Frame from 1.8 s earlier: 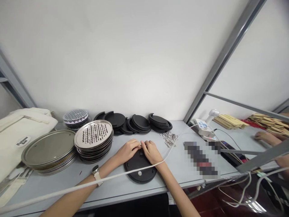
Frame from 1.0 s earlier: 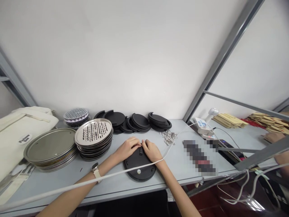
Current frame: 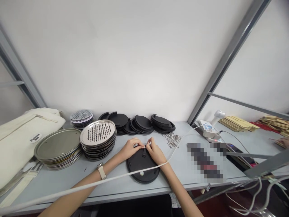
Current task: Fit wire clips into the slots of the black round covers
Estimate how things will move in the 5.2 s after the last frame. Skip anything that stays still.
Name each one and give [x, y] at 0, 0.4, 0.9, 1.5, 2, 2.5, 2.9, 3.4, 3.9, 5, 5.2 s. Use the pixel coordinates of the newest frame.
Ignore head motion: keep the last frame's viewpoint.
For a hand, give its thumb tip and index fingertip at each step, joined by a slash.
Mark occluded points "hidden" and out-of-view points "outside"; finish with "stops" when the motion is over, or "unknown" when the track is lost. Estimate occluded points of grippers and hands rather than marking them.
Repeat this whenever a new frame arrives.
right hand: [147, 144]/[147, 143] [146, 142]/[146, 143] [146, 143]/[146, 142] [146, 142]/[146, 142] [146, 142]/[146, 142] [145, 142]/[146, 142] [146, 143]/[146, 142] [146, 142]/[146, 146] [146, 141]/[146, 147] [151, 140]/[144, 143] [150, 140]/[142, 144]

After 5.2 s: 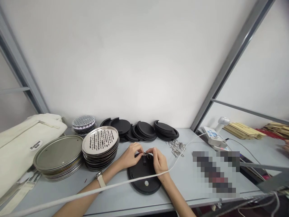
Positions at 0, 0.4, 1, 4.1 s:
left hand: [142, 153]/[143, 155] [142, 153]/[142, 156] [141, 153]/[142, 156] [142, 160]/[147, 153]
right hand: [155, 149]/[146, 152] [151, 149]/[144, 154] [150, 150]/[145, 156] [149, 154]/[147, 156]

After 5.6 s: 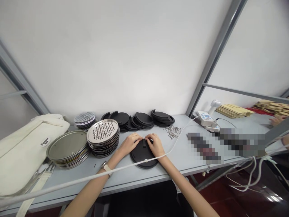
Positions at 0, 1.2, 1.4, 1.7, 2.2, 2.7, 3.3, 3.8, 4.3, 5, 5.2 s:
right hand: [147, 138]/[145, 140] [148, 140]/[143, 134] [148, 140]/[143, 136] [148, 140]/[144, 137] [148, 140]/[144, 137] [148, 141]/[144, 140] [147, 141]/[143, 140] [146, 140]/[143, 140] [148, 139]/[144, 139] [145, 138]/[147, 138] [144, 138]/[147, 139]

